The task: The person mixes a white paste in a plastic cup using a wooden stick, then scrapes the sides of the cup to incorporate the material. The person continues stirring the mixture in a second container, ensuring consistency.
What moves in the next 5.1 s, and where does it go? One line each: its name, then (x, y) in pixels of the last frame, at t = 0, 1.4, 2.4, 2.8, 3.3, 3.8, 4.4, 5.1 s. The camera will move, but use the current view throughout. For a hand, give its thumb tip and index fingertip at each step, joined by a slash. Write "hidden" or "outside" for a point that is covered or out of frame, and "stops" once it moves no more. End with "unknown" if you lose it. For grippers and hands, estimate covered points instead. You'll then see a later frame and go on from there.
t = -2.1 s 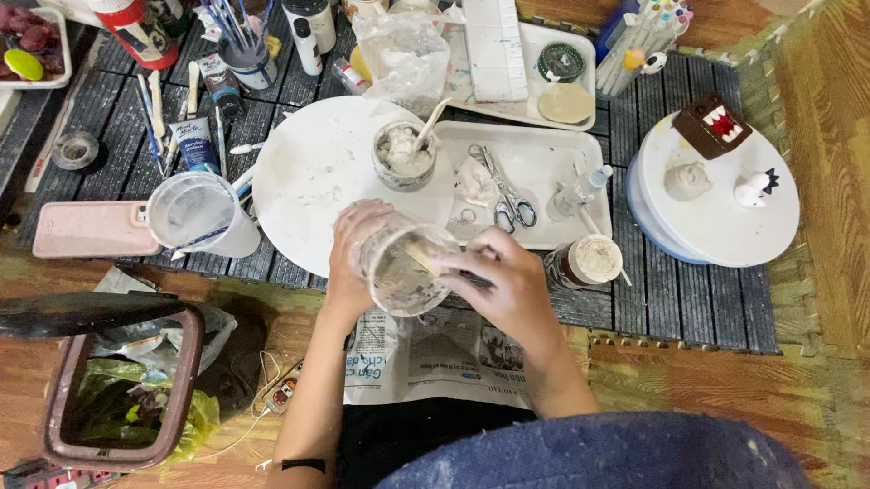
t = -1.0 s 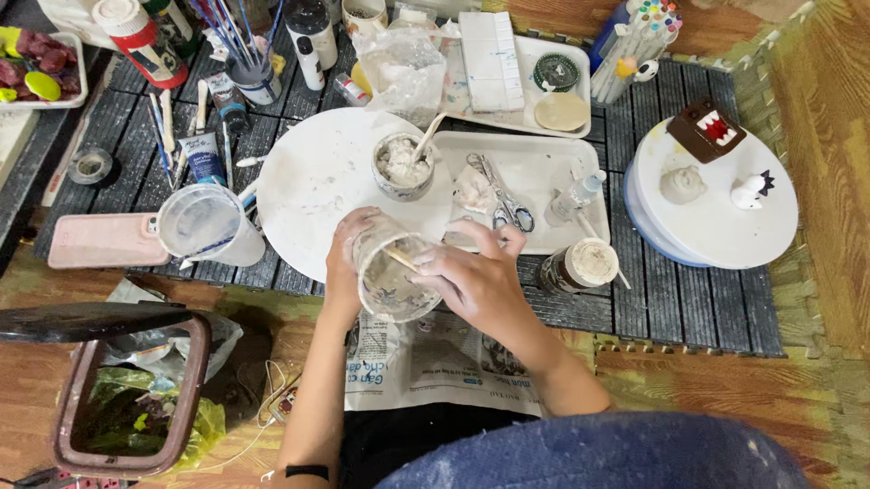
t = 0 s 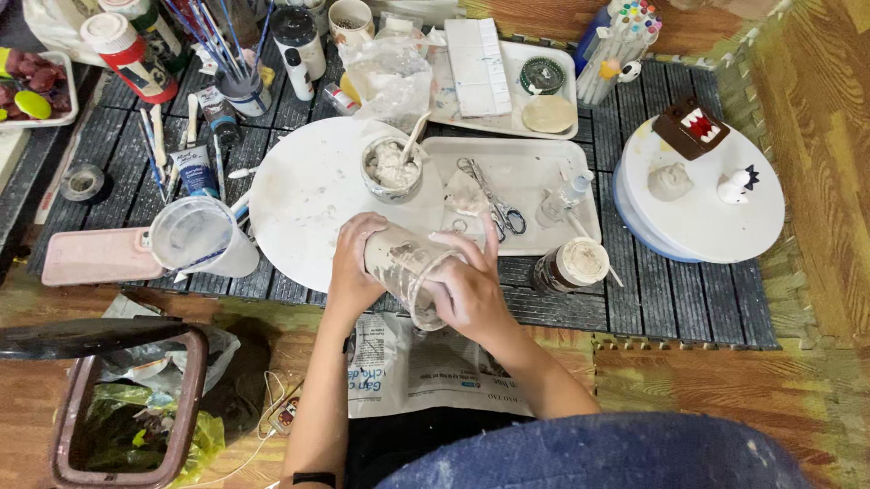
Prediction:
tall paste-smeared plastic cup: (412, 273) (401, 268) (406, 273) (397, 267) (400, 282) (392, 282) (393, 284) (400, 286)
wooden stirring stick: hidden (404, 271) (416, 266) (399, 262) (400, 282) (381, 278) (393, 279) (396, 281)
left hand: (412, 273)/(384, 226) (400, 264)/(374, 225) (399, 263)/(383, 232) (398, 271)/(376, 232) (404, 274)/(385, 239) (389, 260)/(387, 233) (391, 264)/(389, 238) (402, 271)/(393, 241)
right hand: (424, 277)/(432, 277) (409, 281)/(429, 268) (426, 299)/(420, 275) (420, 285)/(419, 269) (403, 288)/(400, 276) (397, 294)/(398, 284) (403, 293)/(403, 279) (404, 293)/(410, 282)

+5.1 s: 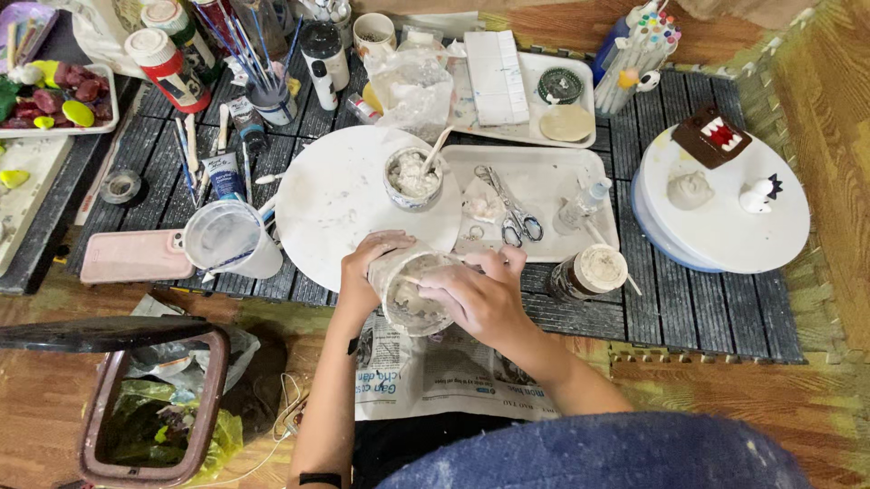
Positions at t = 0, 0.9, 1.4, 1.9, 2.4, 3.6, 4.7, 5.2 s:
tall paste-smeared plastic cup: (415, 288) (410, 281) (414, 278) (421, 271) (412, 268) (430, 277) (416, 288) (421, 293)
wooden stirring stick: (412, 281) (416, 262) (428, 279) (428, 264) (408, 260) (423, 282) hidden (412, 280)
right hand: (419, 293)/(426, 282) (437, 271)/(446, 264) (430, 286)/(428, 274) (430, 265)/(432, 261) (416, 276)/(424, 262) (441, 298)/(442, 283) (411, 316)/(409, 304) (420, 303)/(423, 285)

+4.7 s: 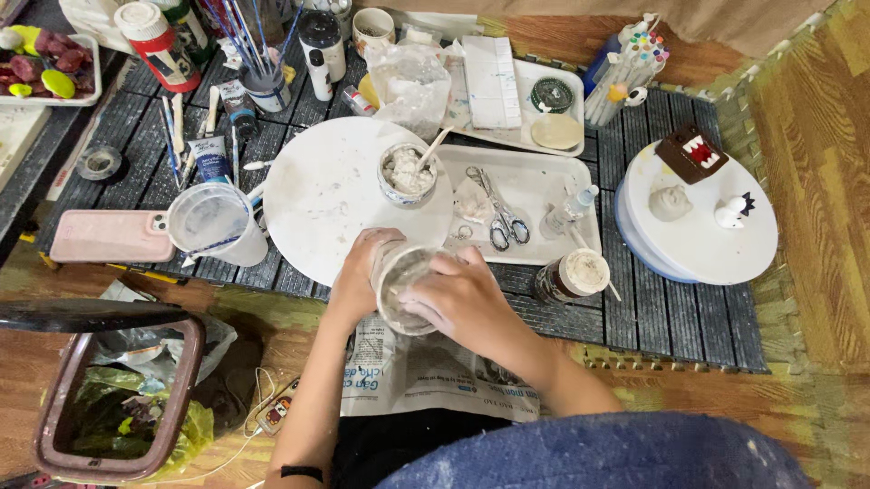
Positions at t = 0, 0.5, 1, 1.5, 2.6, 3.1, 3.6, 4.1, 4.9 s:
tall paste-smeared plastic cup: (411, 284) (416, 289) (420, 294) (422, 286) (429, 282) (427, 286) (427, 285) (420, 278) (414, 287)
wooden stirring stick: hidden (412, 272) (435, 280) (457, 280) (434, 271) (451, 269) (450, 285) (420, 289) (429, 287)
left hand: (414, 282)/(407, 247) (413, 278)/(405, 245) (413, 278)/(405, 247) (413, 274)/(403, 253) (411, 274)/(401, 244) (411, 275)/(404, 247) (414, 275)/(404, 246) (410, 278)/(394, 251) (400, 275)/(392, 269)
right hand: (407, 310)/(406, 297) (418, 296)/(423, 278) (446, 299)/(451, 284) (485, 292)/(501, 286) (449, 306)/(447, 289) (470, 283)/(467, 275) (464, 292)/(458, 287) (445, 327)/(445, 306) (460, 305)/(457, 297)

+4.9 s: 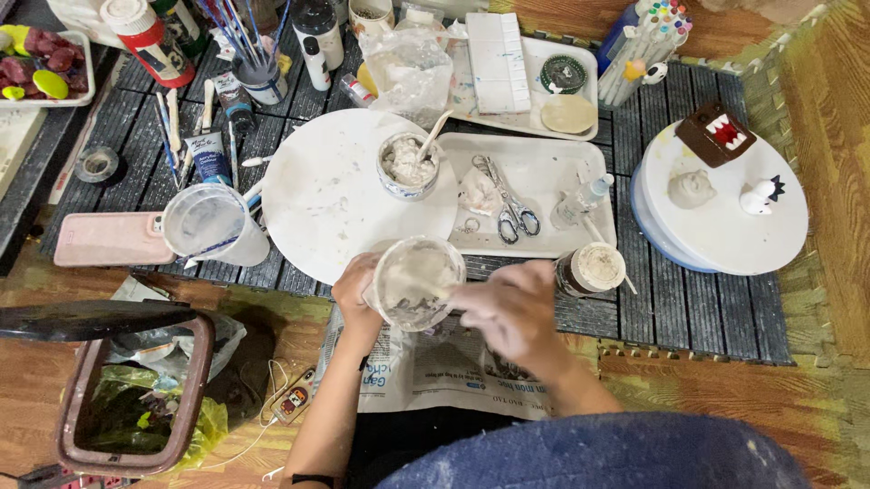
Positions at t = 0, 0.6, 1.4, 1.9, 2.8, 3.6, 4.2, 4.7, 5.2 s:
tall paste-smeared plastic cup: (415, 284) (416, 277) (401, 255) (405, 262) (412, 244) (412, 257) (435, 284) stops
wooden stirring stick: (427, 287) (445, 271) hidden hidden (420, 269) (429, 268) (435, 289) (434, 284) (443, 287)
left hand: (400, 272)/(391, 265) (399, 275)/(391, 261) (411, 272)/(400, 245) (417, 282)/(404, 239) (418, 298)/(413, 214) (429, 291)/(422, 238) stops
right hand: (460, 305)/(456, 297) (462, 287)/(461, 277) (391, 271)/(390, 263) (400, 292)/(396, 286) (458, 285)/(439, 273) (440, 290)/(445, 258) (455, 307)/(468, 295) (438, 310)/(446, 296) (442, 307)/(432, 289)

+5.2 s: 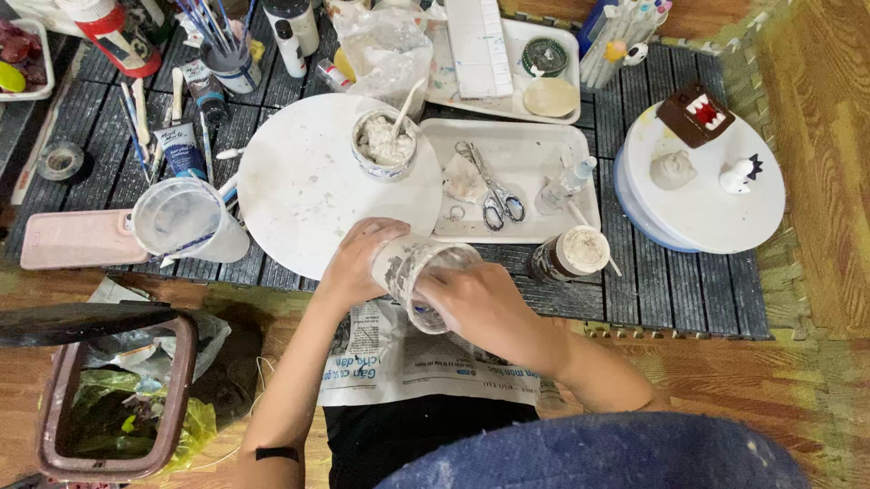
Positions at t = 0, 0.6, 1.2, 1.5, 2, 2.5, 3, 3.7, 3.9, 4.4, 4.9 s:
tall paste-smeared plastic cup: (426, 280) (425, 275) (425, 270) (425, 280) (419, 271) (416, 272) (423, 266) (420, 249) (376, 214) (257, 125) (261, 125)
wooden stirring stick: (429, 277) (440, 281) (414, 270) (419, 296) (425, 270) (420, 253) (439, 244) (464, 232) (483, 216) (426, 165) (410, 170)
left hand: (413, 279)/(404, 229) (406, 275)/(399, 228) (408, 277)/(402, 231) (406, 274)/(399, 230) (402, 275)/(396, 225) (402, 273)/(399, 228) (408, 272)/(402, 225) (407, 274)/(386, 215) (396, 258)/(363, 195) (324, 167)/(237, 141) (417, 196)/(347, 121)
right hand: (431, 296)/(419, 279) (460, 299)/(468, 283) (420, 286)/(423, 270) (429, 312)/(432, 295) (445, 284)/(454, 273) (444, 265)/(434, 261) (422, 278)/(416, 273) (528, 220)/(527, 220) (554, 210)/(549, 213) (460, 197)/(469, 198) (432, 197)/(427, 179)

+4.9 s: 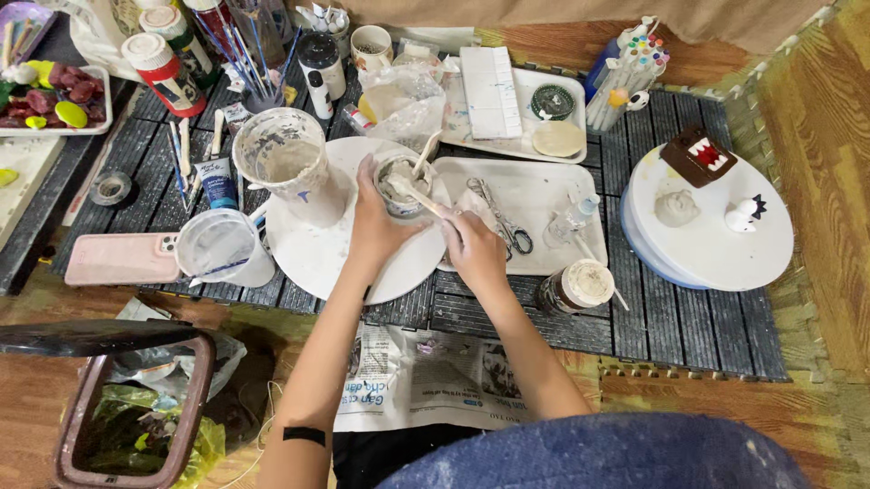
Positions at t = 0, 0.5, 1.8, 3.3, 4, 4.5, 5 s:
tall paste-smeared plastic cup: (291, 166) (291, 166) (291, 166) (335, 192) (315, 137) stops
wooden stirring stick: (424, 200) (437, 212) (476, 249) (352, 195) (312, 132) (318, 121) (318, 121)
small patterned bowl of white paste: (404, 187) (409, 188) (398, 220) (386, 254) (386, 254) (383, 265) (379, 261)
white plastic spoon: (426, 153) (434, 160) (423, 200) (392, 256) (419, 248) (406, 258) (397, 269)
left hand: (430, 224)/(369, 155) (428, 210)/(371, 162) (416, 252)/(369, 193) (361, 205)/(322, 154) (353, 188)/(304, 143) (418, 299)/(350, 227) (419, 285)/(352, 230)
right hand: (444, 225)/(440, 208) (466, 245)/(459, 226) (506, 272)/(497, 264) (423, 259)/(410, 251) (444, 239)/(434, 235) (435, 243)/(431, 245) (430, 263)/(427, 263)

